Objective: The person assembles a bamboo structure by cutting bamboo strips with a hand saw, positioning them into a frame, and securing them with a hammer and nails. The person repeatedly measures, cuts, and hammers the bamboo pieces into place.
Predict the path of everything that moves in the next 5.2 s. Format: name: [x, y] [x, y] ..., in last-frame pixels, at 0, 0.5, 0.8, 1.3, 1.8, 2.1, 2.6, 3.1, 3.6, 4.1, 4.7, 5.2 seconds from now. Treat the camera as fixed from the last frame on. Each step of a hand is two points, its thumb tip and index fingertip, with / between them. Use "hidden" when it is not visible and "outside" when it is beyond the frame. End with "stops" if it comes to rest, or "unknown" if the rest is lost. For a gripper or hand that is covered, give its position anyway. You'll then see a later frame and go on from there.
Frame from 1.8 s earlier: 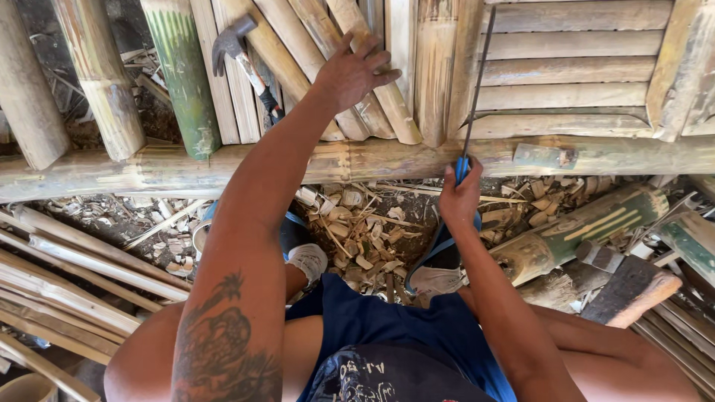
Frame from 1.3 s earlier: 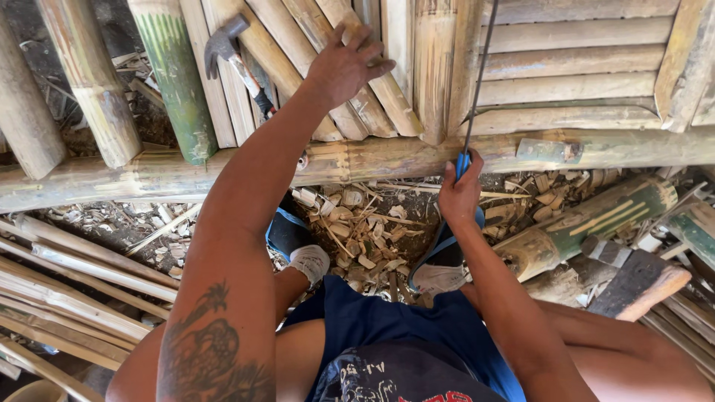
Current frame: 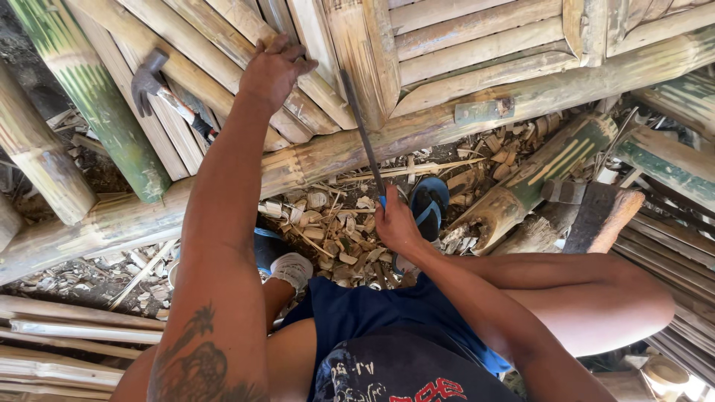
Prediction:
machete with blue handle: [366, 145] [413, 220] [492, 117] [512, 93] [485, 84] [459, 89] [460, 79] [532, 42] stops
pale yellow bamboo strip: [281, 58] [268, 39] [317, 48] [334, 79] [324, 97] [330, 105] [318, 105] [263, 56] [278, 49] [289, 57] [289, 55] [280, 42]
left hand: [289, 78]/[314, 64] [302, 71]/[305, 66] [389, 101]/[395, 88] [427, 109]/[420, 108] [427, 111]/[420, 112] [427, 112]/[423, 111] [433, 111]/[437, 102] [290, 103]/[325, 78] [282, 79]/[266, 21] [283, 70]/[265, 19] [284, 66]/[262, 16] [186, 111]/[166, 80]
right hand: [379, 205]/[385, 186] [431, 277]/[436, 259] [488, 195]/[500, 188] [520, 141]/[535, 132] [494, 133]/[499, 128] [474, 139]/[485, 136] [474, 135]/[489, 129] [353, 122]/[361, 92] [333, 130]/[343, 110] [336, 128]/[342, 105] [336, 128]/[343, 105] [304, 149]/[295, 132]

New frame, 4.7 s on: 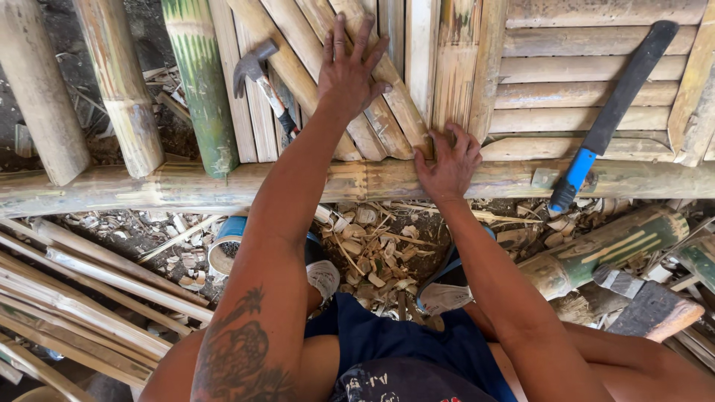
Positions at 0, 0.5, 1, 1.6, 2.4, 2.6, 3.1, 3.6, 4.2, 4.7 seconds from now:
claw hammer: [274, 104] [274, 104] [286, 137] [292, 187] [440, 154] [518, 155] [563, 172] [521, 199] [520, 199] [517, 186]
pale yellow bamboo strip: [384, 71] [428, 77] stops
small nails: hidden hidden hidden hidden [380, 267] [491, 277] hidden hidden hidden hidden
left hand: [391, 85]/[387, 35] [295, 103]/[285, 70] [219, 276]/[215, 265] [259, 287]/[259, 282] [374, 271]/[357, 253] [489, 284]/[478, 261] [459, 198]/[463, 190] [477, 166]/[485, 160] [473, 171]/[480, 164] [474, 173]/[492, 138]
right hand: [417, 155]/[432, 135] [379, 165]/[379, 147] [287, 198]/[296, 188] [311, 267]/[327, 265] [425, 301]/[431, 284] [490, 275]/[499, 268] [540, 225]/[543, 228] [523, 235]/[532, 235] [529, 238]/[539, 233] [528, 228]/[541, 220]

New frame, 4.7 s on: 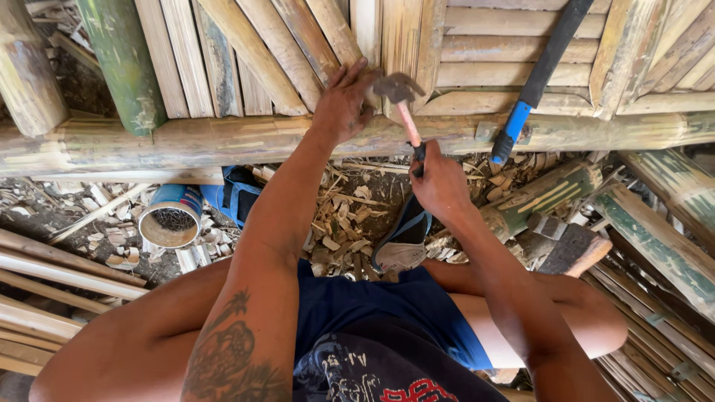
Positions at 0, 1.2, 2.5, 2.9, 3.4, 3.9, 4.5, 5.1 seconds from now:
claw hammer: [409, 125] [401, 131] outside outside outside outside outside outside
left hand: [368, 114]/[381, 76] [352, 102]/[374, 60] outside unknown
right hand: [415, 164]/[425, 155] [409, 170]/[418, 161] outside outside outside outside outside outside

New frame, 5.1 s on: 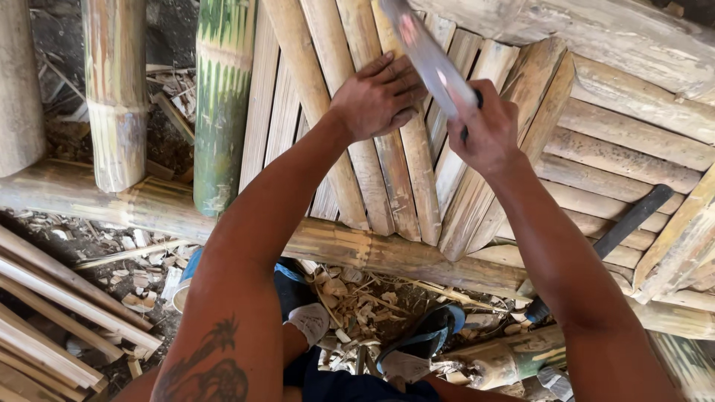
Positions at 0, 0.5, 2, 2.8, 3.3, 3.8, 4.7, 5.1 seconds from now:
machete with blue handle: [619, 231] [619, 231] [619, 231] [619, 231] [619, 231] [619, 231] [586, 232] [566, 255]
claw hammer: [438, 73] [444, 56] [537, 188] stops
brownish bamboo strip: hidden hidden [16, 353] [28, 349] [128, 285] [317, 185] [412, 222] [492, 226]
left hand: [419, 117]/[427, 90] [411, 112]/[423, 88] [132, 363]/[110, 354] [109, 358]/[97, 357] [162, 266]/[146, 244] [304, 168]/[297, 142] [459, 244]/[480, 229] [517, 255]/[520, 251]
right hand: [450, 95]/[442, 58] [455, 97]/[463, 53] [210, 346]/[190, 333] [175, 334]/[155, 320] [233, 278]/[212, 250] [337, 200]/[341, 174] [535, 263]/[570, 253] [549, 281]/[558, 274]

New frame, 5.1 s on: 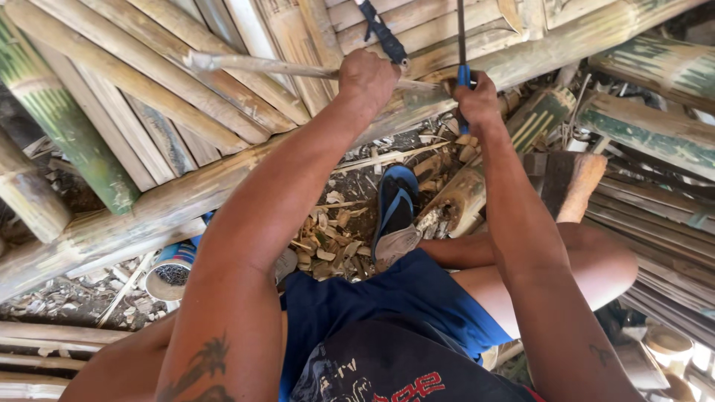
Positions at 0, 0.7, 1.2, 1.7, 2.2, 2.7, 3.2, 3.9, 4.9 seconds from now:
machete with blue handle: [461, 56] [427, 69] [424, 64] [422, 68] [424, 73] [420, 74] [398, 52] [187, 114] [197, 101]
brownish bamboo strip: [307, 71] [327, 65] [325, 75] [322, 77] [320, 82] [314, 73] [275, 101] [123, 121] [123, 119]
left hand: [376, 84]/[382, 80] [385, 95]/[382, 89] [376, 104]/[374, 91] [382, 103]/[380, 96] [381, 103]/[381, 97] [380, 93]/[379, 90] [280, 97]/[275, 84] [101, 98]/[90, 90] [112, 123]/[129, 94]
right hand: [454, 90]/[463, 78] [440, 119]/[453, 112] [436, 118]/[449, 106] [434, 116]/[446, 111] [434, 127]/[446, 124] [431, 131]/[444, 126] [394, 126]/[403, 118] [233, 170]/[239, 156] [230, 168]/[240, 152]

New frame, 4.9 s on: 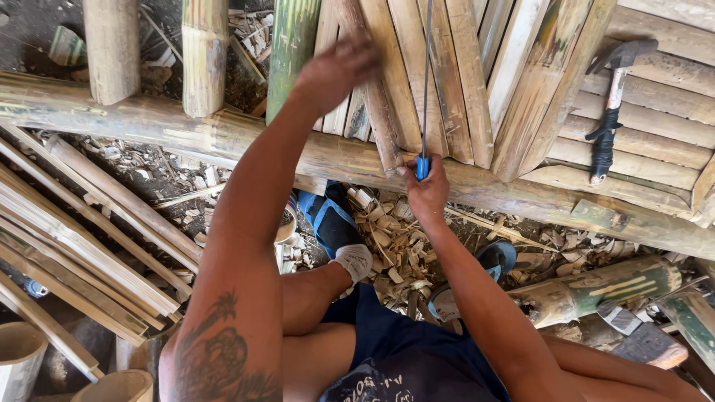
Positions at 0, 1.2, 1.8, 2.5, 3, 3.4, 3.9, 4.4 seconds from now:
machete with blue handle: [426, 100] [418, 108] [415, 111] [465, 179] [457, 175] [454, 176] [461, 179] [579, 166]
brownish bamboo strip: [370, 78] [370, 89] [369, 92] [374, 96] [372, 100] [373, 100] [370, 100] [394, 87]
left hand: [339, 68]/[373, 55] [366, 95]/[379, 89] [363, 95]/[378, 89] [363, 97]/[387, 85] [362, 101]/[387, 86] [361, 105]/[387, 85] [359, 116]/[384, 90] [400, 115]/[421, 98]
right hand: [401, 168]/[419, 162] [399, 175]/[418, 166] [398, 177]/[416, 169] [493, 200]/[494, 199] [489, 193]/[498, 188] [484, 194]/[495, 189] [500, 194]/[501, 189] [582, 228]/[606, 220]

